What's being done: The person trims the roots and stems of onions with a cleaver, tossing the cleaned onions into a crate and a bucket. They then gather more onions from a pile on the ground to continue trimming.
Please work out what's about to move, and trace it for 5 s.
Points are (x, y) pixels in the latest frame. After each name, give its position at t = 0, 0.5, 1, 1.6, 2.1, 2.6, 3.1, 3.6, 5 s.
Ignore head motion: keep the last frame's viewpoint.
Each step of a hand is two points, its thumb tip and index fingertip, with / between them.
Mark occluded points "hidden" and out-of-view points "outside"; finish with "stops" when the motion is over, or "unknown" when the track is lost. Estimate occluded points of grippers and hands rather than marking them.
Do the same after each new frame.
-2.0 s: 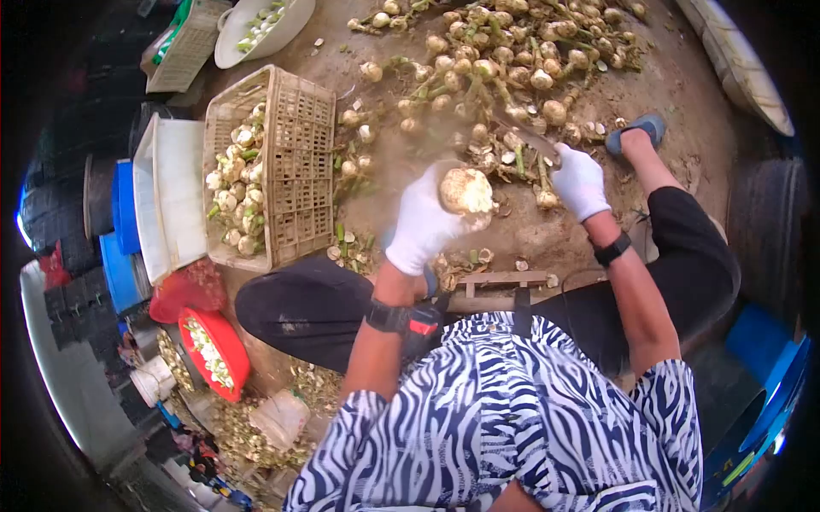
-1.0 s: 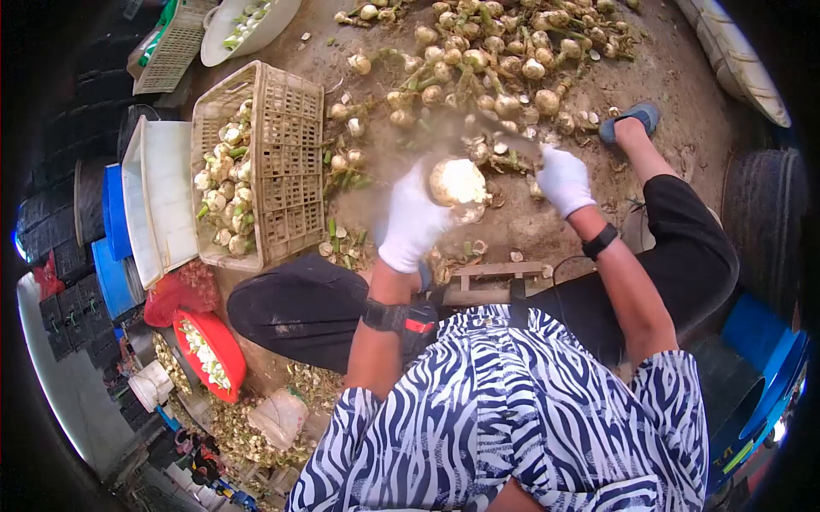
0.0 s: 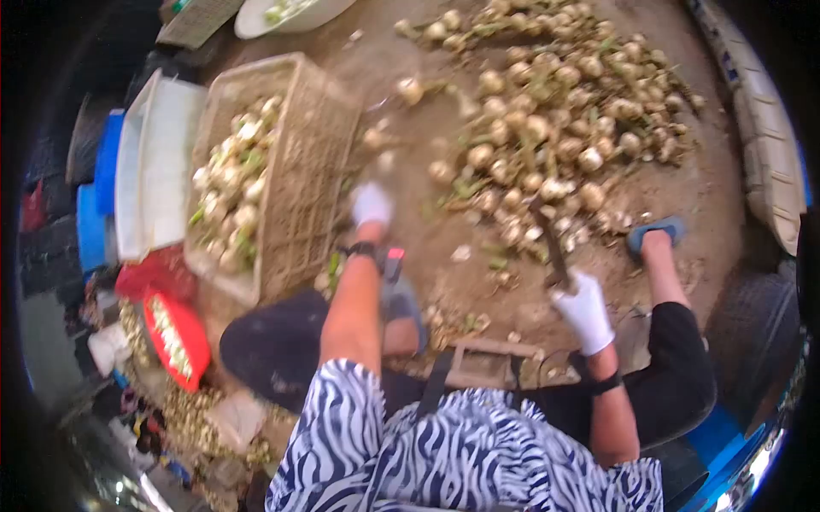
cleaver: (551, 241) (527, 246) (512, 295) (557, 231) (534, 246) (531, 233) (485, 287) (505, 288) (561, 227)
tan onion: (373, 192) (496, 230) (528, 294) (492, 300) (227, 181) hidden hidden hidden hidden
tan onion: (360, 201) (360, 201) (360, 201) (360, 201) (360, 201) (373, 196) (503, 265) (523, 297) hidden
pale onion: (386, 161) (386, 161) (386, 161) (386, 161) (386, 161) (386, 161) (386, 161) (386, 161) (432, 172)
left hand: (381, 197)/(378, 198) (506, 245)/(497, 221) (533, 320)/(535, 285) (504, 295)/(501, 264) (272, 208)/(289, 195) (391, 203)/(379, 194) (510, 288)/(503, 245) (520, 312)/(517, 275) (442, 182)/(433, 163)
right hand: (554, 293)/(553, 278) (554, 284)/(554, 266) (564, 304)/(564, 295) (570, 283)/(568, 267) (541, 286)/(538, 273) (534, 273)/(534, 258) (536, 306)/(533, 293) (559, 307)/(554, 296) (559, 271)/(558, 260)

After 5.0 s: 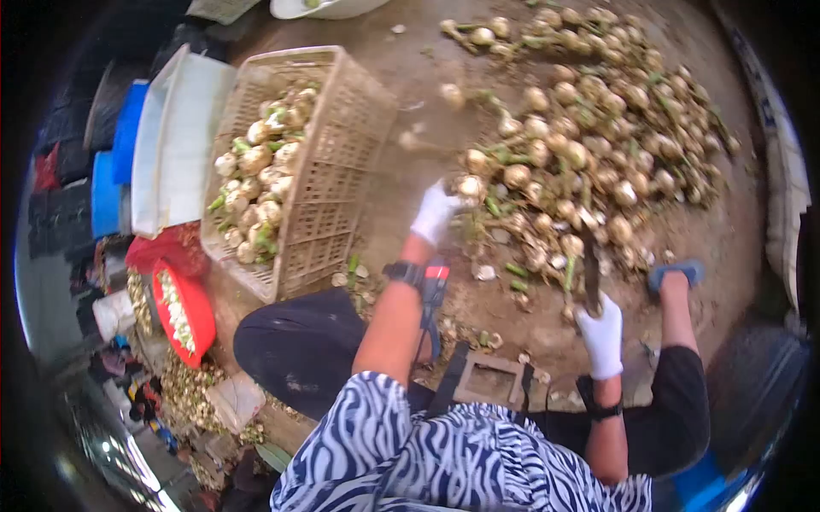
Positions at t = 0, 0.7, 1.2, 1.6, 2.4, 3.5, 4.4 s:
cleaver: (591, 266) (524, 361) (520, 342) (595, 276) (593, 275) (524, 344) (554, 292)
pale onion: (468, 189) (562, 333) (544, 337) (524, 307) hidden hidden hidden
tan onion: (407, 141) (407, 141) (407, 141) (407, 141) (407, 141) (563, 322) (444, 282)
left hand: (477, 202)/(469, 179) (559, 346)/(566, 308) (547, 364)/(548, 323) (539, 327)/(531, 291) (390, 152)/(395, 153) (558, 334)/(568, 297) (408, 257)/(435, 249)
right hand: (582, 310)/(582, 298) (575, 378)/(575, 366) (578, 353)/(573, 342) (587, 329)/(589, 306) (581, 322)/(579, 314) (575, 362)/(577, 350) (559, 330)/(557, 330)

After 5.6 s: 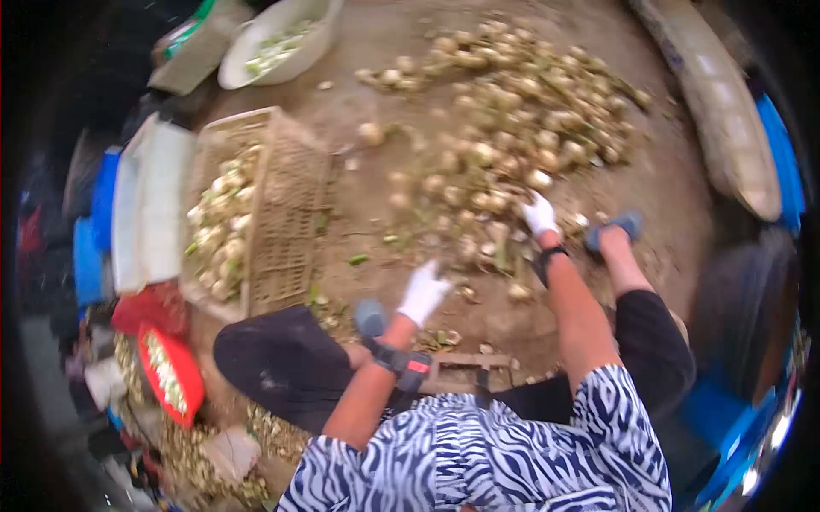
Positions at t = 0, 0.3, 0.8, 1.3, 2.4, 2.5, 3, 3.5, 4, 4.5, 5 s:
cleaver: (515, 189) (523, 176) (418, 305) (432, 324) (492, 249) (550, 216) (524, 215) (423, 328) (435, 315) (461, 249) (549, 226)
round tan onion: (528, 196) (492, 206) (430, 268) (426, 312) (221, 243) (197, 241) hidden hidden hidden hidden hidden
tan onion: hidden hidden hidden hidden hidden hidden (488, 252) (440, 290) (419, 309) (376, 291) (216, 230)
left hand: (455, 280)/(450, 261) (479, 261)/(451, 221) (438, 292)/(429, 245) (445, 337)/(434, 290) (199, 269)/(224, 222) (203, 253)/(231, 211) (485, 267)/(481, 245) (458, 304)/(443, 263) (433, 322)/(428, 288) (392, 293)/(387, 269) (217, 247)/(234, 222)
right hand: (522, 202)/(526, 187) (507, 210)/(504, 201) (484, 316)/(466, 296) (485, 320)/(480, 315) (495, 283)/(495, 277) (536, 250)/(541, 245) (500, 252)/(498, 239) (481, 331)/(477, 324) (485, 312)/(475, 301) (464, 308)/(463, 298) (528, 266)/(528, 263)

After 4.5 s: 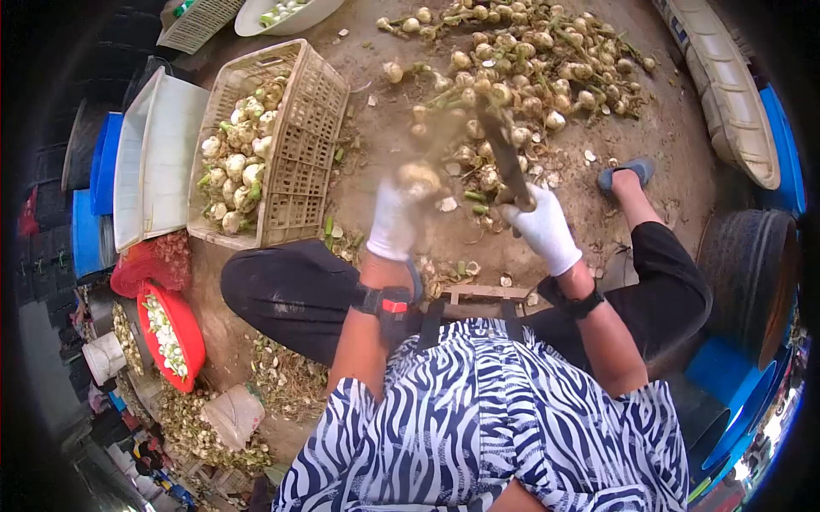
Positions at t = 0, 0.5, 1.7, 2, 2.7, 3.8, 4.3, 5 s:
cleaver: (501, 147) (572, 155) (499, 208) (486, 170) (466, 220) (493, 191) (504, 150) (462, 214)
tan onion: (418, 180) (243, 126) hidden hidden hidden hidden hidden hidden
tan onion: hidden hidden (499, 200) (464, 183) (470, 191) (373, 160) hidden hidden
tan onion: hidden hidden hidden hidden hidden hidden (511, 154) (479, 180)
left hand: (435, 182)/(428, 162) (242, 143)/(264, 119) (461, 220)/(455, 208) (478, 189)/(477, 171) (468, 214)/(471, 204) (347, 160)/(372, 143) (448, 168)/(449, 161) (495, 195)/(478, 161)
right hand: (504, 207)/(502, 198) (553, 192)/(552, 190) (505, 222)/(504, 214) (488, 220)/(484, 211) (514, 227)/(512, 216) (513, 220)/(511, 215) (511, 160)/(509, 148) (518, 218)/(518, 209)

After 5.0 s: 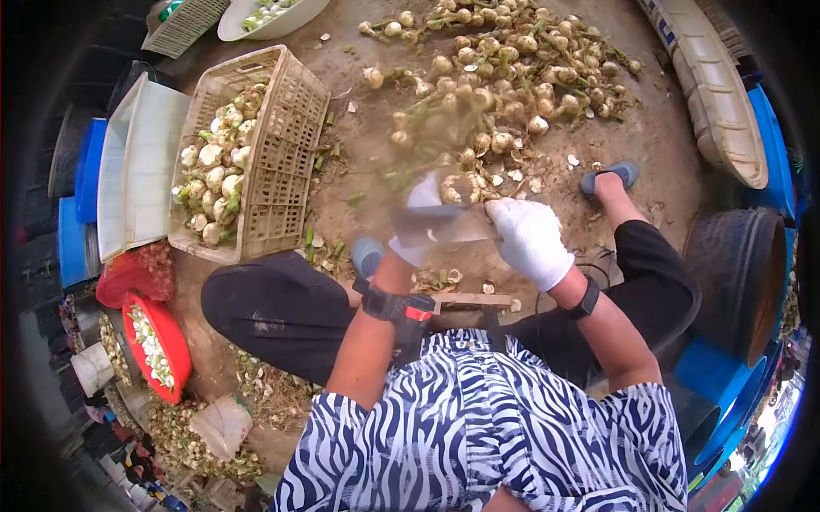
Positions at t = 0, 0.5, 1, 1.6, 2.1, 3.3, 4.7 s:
cleaver: (442, 225) (495, 180) (508, 165) (470, 173) (482, 147) (465, 221) (525, 155)
tan onion: (459, 191) (462, 204) (426, 198) hidden hidden hidden hidden
tan onion: hidden hidden hidden (473, 180) (452, 190) (455, 207) hidden
left hand: (475, 205)/(458, 171) (481, 214)/(468, 186) (431, 191)/(428, 169) (265, 148)/(293, 129) (460, 200)/(447, 181) (468, 236)/(460, 205) (423, 148)/(413, 138)
right hand: (498, 228)/(498, 219) (527, 202)/(522, 187) (511, 203)/(511, 191) (476, 190)/(476, 177) (466, 189)/(461, 179) (506, 230)/(498, 216) (519, 199)/(517, 195)

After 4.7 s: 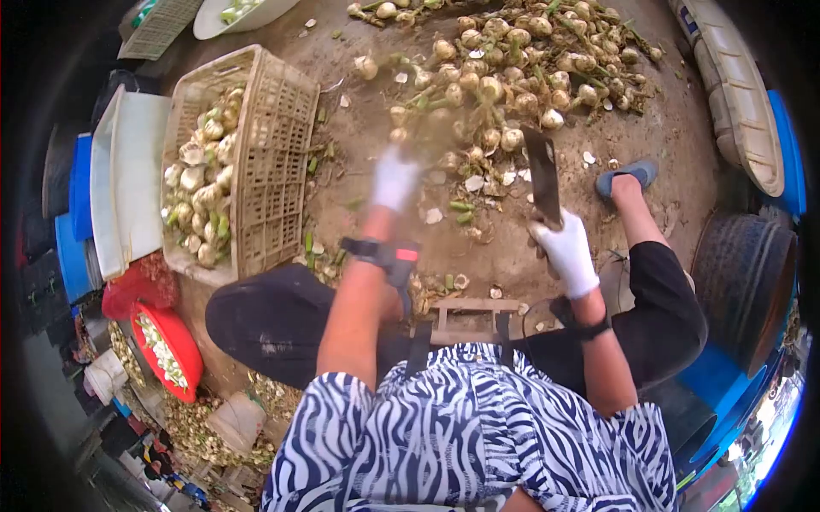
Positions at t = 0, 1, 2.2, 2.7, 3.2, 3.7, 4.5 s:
cleaver: (542, 173) (492, 230) hidden (629, 205) (558, 159) (562, 166) (468, 290)
brownish onion: (400, 141) (469, 216) (722, 315) hidden hidden hidden hidden
large onion with stem: (365, 67) (365, 67) (365, 67) (365, 67) (362, 64) (506, 172) (493, 236)
left hand: (425, 157)/(413, 144) (481, 233)/(489, 210) (705, 330)/(735, 311) (427, 161)/(419, 152) (377, 75)/(364, 50) (517, 170)/(496, 146) (517, 265)/(496, 211)
right hand: (533, 226)/(531, 219) (539, 241)/(536, 235) (543, 217)/(542, 206) (586, 232)/(584, 224) (527, 190)/(528, 189) (525, 185)/(528, 178) (528, 293)/(532, 282)

